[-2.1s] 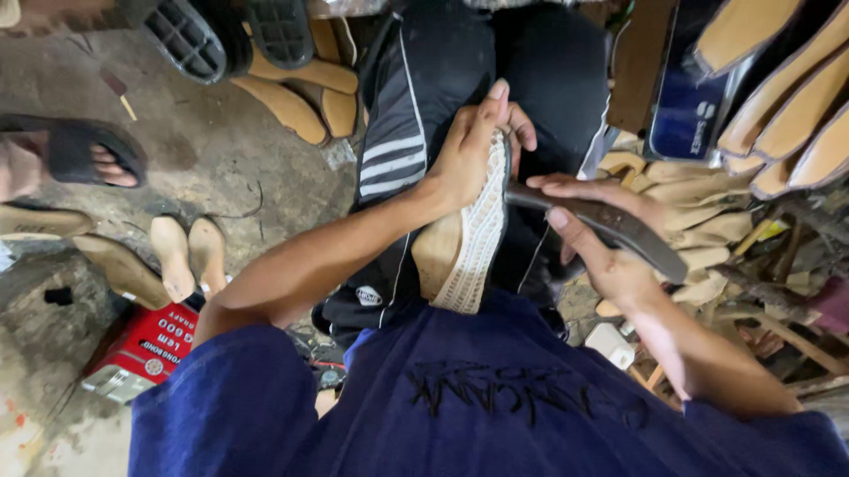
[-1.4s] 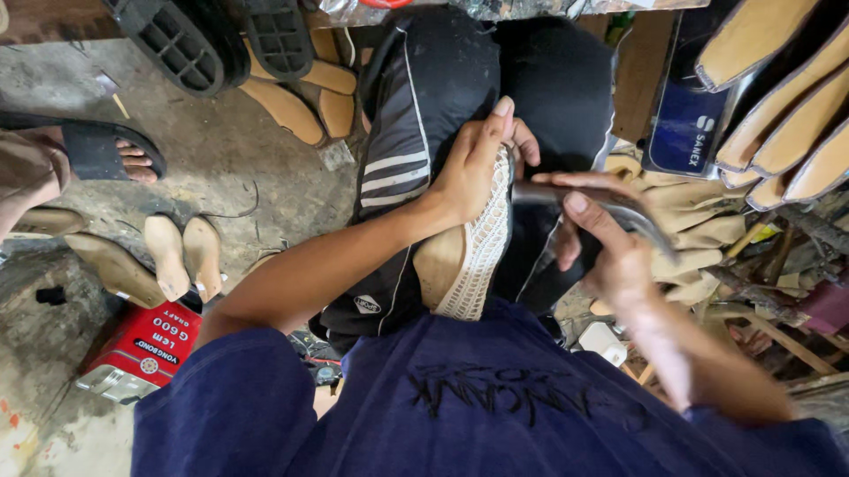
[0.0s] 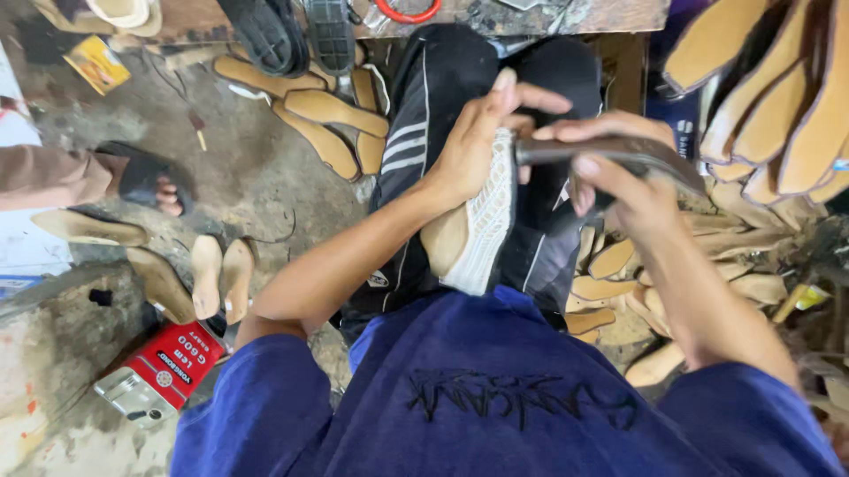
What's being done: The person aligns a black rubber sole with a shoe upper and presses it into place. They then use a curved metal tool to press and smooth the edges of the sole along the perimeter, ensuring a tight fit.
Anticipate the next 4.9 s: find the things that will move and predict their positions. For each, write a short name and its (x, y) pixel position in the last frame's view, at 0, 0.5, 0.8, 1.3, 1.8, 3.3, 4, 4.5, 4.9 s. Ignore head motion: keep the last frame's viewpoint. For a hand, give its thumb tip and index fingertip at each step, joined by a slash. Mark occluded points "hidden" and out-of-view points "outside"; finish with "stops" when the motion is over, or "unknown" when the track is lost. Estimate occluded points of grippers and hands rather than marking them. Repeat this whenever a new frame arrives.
white woven shoe with black sole on a wooden last: (478, 219) (556, 199) (537, 204) (527, 213) (521, 214) (494, 199) (488, 190) (493, 185) (494, 184)
curved metal cobbler's hammer with black handle: (610, 159) (627, 274) (650, 323) (649, 336) (664, 352) (605, 344) (598, 318) (601, 297) (601, 289)
left hand: (501, 78)/(559, 111) (617, 118)/(669, 129) (621, 160)/(630, 190) (609, 208)/(617, 234) (609, 229)/(609, 248) (508, 218)/(490, 200) (513, 223)/(484, 195) (510, 232)/(479, 195) (510, 234)/(479, 195)
right hand: (586, 163)/(573, 138) (634, 275)/(633, 232) (627, 304)/(641, 269) (620, 317)/(621, 287) (614, 318)/(623, 296) (569, 322)/(567, 303) (564, 295)/(564, 282) (563, 280)/(564, 266) (561, 272)/(562, 259)

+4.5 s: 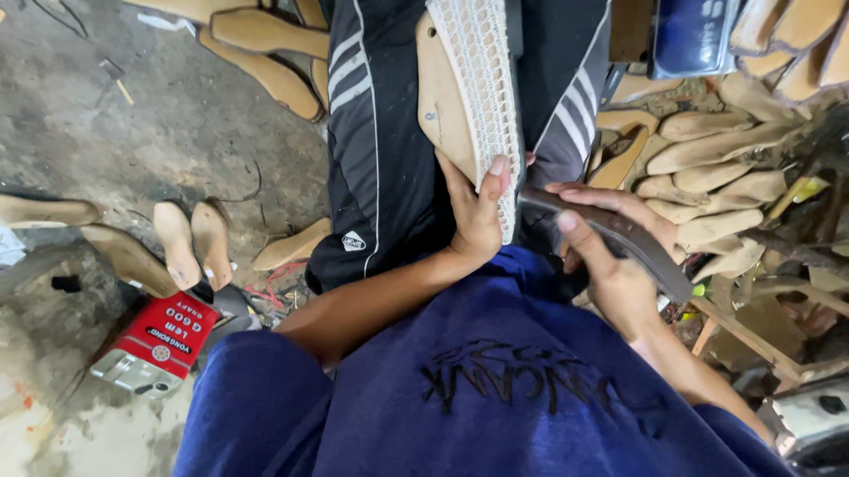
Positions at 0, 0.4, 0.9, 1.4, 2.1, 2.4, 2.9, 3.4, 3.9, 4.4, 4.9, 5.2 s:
white woven shoe with black sole on a wooden last: (474, 106) (476, 104) (480, 105) (483, 113) (483, 112) (476, 110) (469, 152) (464, 151) (465, 143) (466, 142) (466, 146) (468, 155)
curved metal cobbler's hammer with black handle: (608, 232) (608, 223) (607, 191) (623, 150) (617, 75) (602, 100) (607, 160) (588, 161) (595, 131) (596, 105) (637, 72) (643, 30)
left hand: (498, 163)/(458, 120) (499, 165)/(458, 120) (506, 170)/(460, 126) (509, 175)/(462, 135) (514, 176)/(459, 132) (502, 175)/(473, 127) (495, 64)/(492, 47) (491, 70)/(497, 57) (490, 87)/(496, 63) (490, 83)/(498, 60) (482, 94)/(494, 70) (480, 83)/(491, 68)
right hand: (564, 216)/(564, 199) (560, 207)/(561, 190) (581, 164)/(571, 151) (571, 140)/(570, 128) (570, 69)/(574, 57) (589, 72)/(568, 54) (594, 145)/(579, 122) (557, 150)/(554, 131) (572, 123)/(557, 112) (576, 90)/(563, 80) (568, 88)/(563, 63) (561, 61)/(550, 47)

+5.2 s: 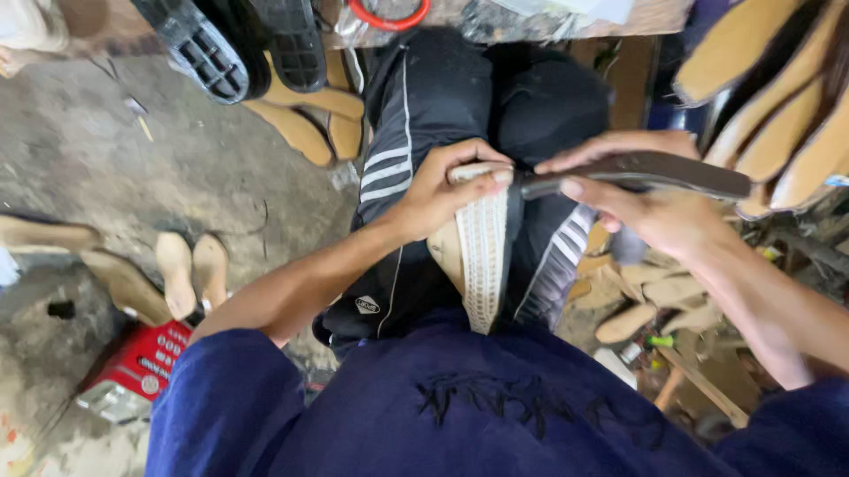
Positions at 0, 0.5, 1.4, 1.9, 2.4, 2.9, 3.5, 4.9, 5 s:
white woven shoe with black sole on a wooden last: (478, 242) (526, 287) (558, 269) (543, 262) (505, 304) (478, 214) (471, 201) (474, 183) (476, 182)
curved metal cobbler's hammer with black handle: (637, 179) (647, 294) (668, 307) (684, 322) (597, 314) (573, 322) (568, 307) (574, 249) (575, 239)
left hand: (494, 184)/(504, 171) (524, 268)/(539, 251) (555, 297)/(557, 299) (552, 311)/(547, 313) (481, 303)/(442, 262) (478, 243)/(486, 217) (472, 236)/(482, 214) (468, 234)/(463, 210) (468, 235)/(462, 209)
right hand: (568, 190)/(559, 174) (651, 288)/(636, 257) (632, 310)/(627, 285) (629, 314)/(632, 298) (606, 313)/(581, 286) (559, 307)/(548, 290) (542, 289)/(537, 273) (546, 228)/(545, 216) (551, 221)/(547, 209)

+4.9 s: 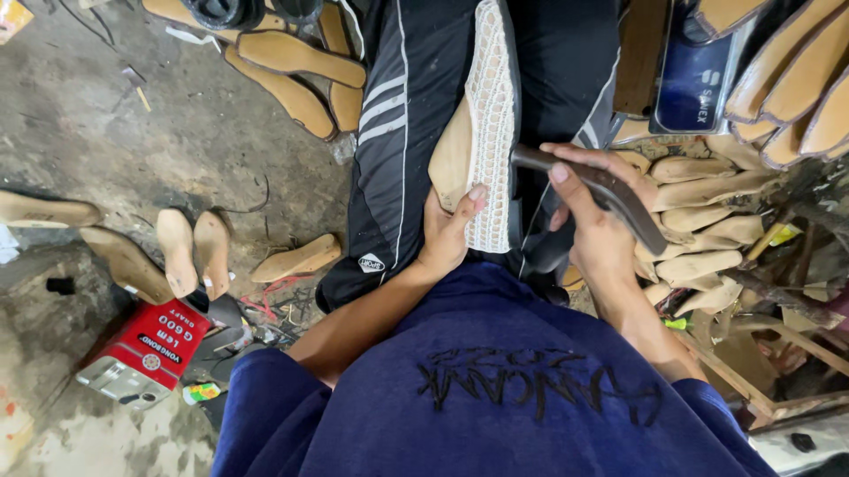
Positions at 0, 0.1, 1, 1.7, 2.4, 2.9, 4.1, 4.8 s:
white woven shoe with black sole on a wooden last: (482, 139) (483, 138) (485, 137) (479, 136) (482, 128) (530, 48) (535, 20) (534, 11)
curved metal cobbler's hammer with black handle: (592, 188) (592, 177) (610, 138) (662, 87) (638, 125) (735, 133) (582, 113) (558, 102)
left hand: (475, 192)/(470, 169) (475, 194)/(469, 170) (481, 192)/(476, 170) (479, 185)/(477, 155) (482, 185)/(468, 149) (424, 43)/outside outside outside
right hand: (561, 166)/(559, 156) (566, 156)/(562, 147) (562, 120)/(565, 103) (581, 84)/(585, 58) (599, 109)/(622, 101) (649, 187)/(688, 169) (556, 146)/(563, 138) (505, 122)/(505, 123)

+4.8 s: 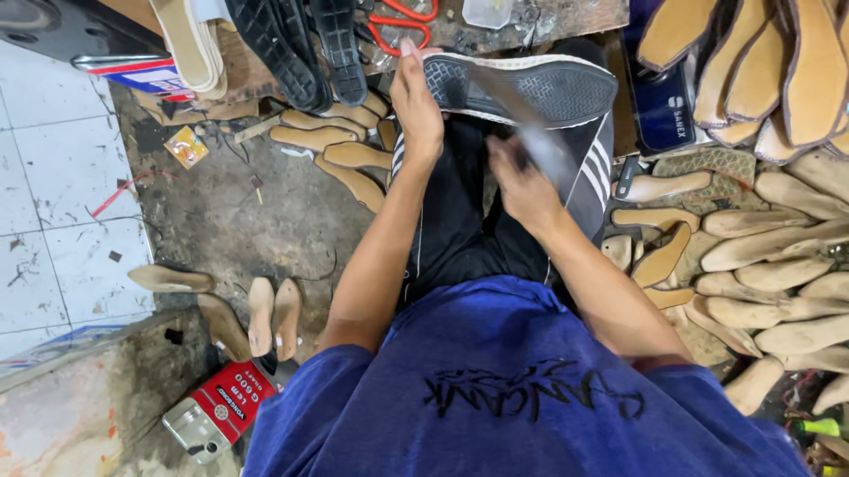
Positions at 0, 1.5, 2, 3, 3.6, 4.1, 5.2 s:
white woven shoe with black sole on a wooden last: (515, 89) (495, 99) (506, 97) (524, 73) (509, 96) (505, 120) (512, 130)
curved metal cobbler's hammer with black handle: (524, 126) (668, 199) (635, 140) (486, 113) (537, 212) (551, 311) (551, 311)
left hand: (402, 55)/(434, 57) (396, 61)/(410, 57) (409, 57)/(421, 59) (410, 35)/(434, 38) (391, 67)/(428, 65) (377, 76)/(447, 60) (523, 175)/(486, 79)
right hand: (486, 146)/(489, 149) (619, 196)/(600, 182) (602, 170)/(606, 177) (489, 136)/(503, 121) (542, 219)/(554, 204) (608, 187)/(634, 165) (534, 195)/(571, 113)

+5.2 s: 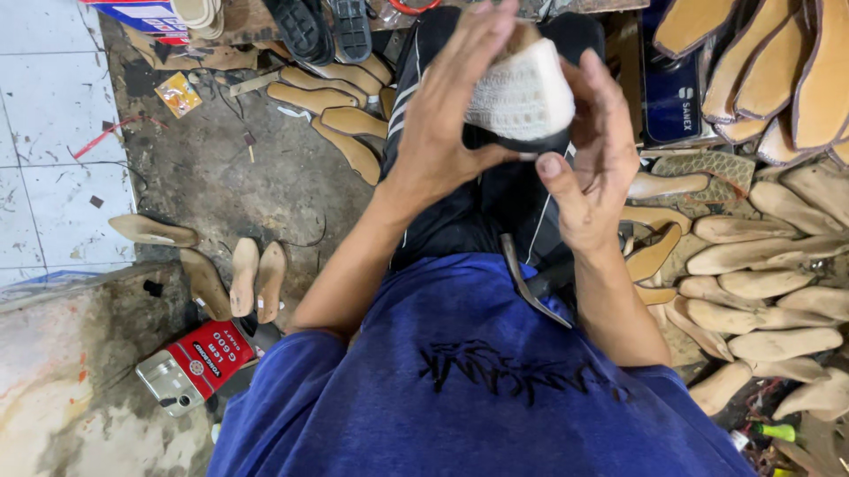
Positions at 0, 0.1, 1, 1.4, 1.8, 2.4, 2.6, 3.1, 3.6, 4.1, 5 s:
white woven shoe with black sole on a wooden last: (517, 90) (536, 98) (536, 109) (533, 109) (526, 174) (491, 187) (484, 185) (479, 190) stops
curved metal cobbler's hammer with black handle: (536, 284) (536, 284) (536, 284) (536, 284) (536, 284) (543, 291) (544, 290) (612, 142) (592, 143) (584, 133) (593, 154)
left hand: (524, 143)/(497, 28) (508, 152)/(475, 42) (396, 112)/(401, 84) (394, 115)/(402, 91) (445, 142)/(475, 126) (481, 186)/(495, 111) (506, 132)/(525, 109) (522, 112)/(533, 135) (522, 122)/(528, 143) (522, 127)/(524, 146) (516, 118)/(522, 139)
right hand: (533, 160)/(580, 78) (558, 121)/(600, 67) (670, 115)/(634, 87) (659, 117)/(624, 93) (616, 114)/(584, 97) (552, 313)/(522, 281) (552, 315)/(528, 284) (587, 169)/(587, 152) (568, 165)/(550, 161) (554, 163)/(542, 164) (579, 154)/(556, 152)

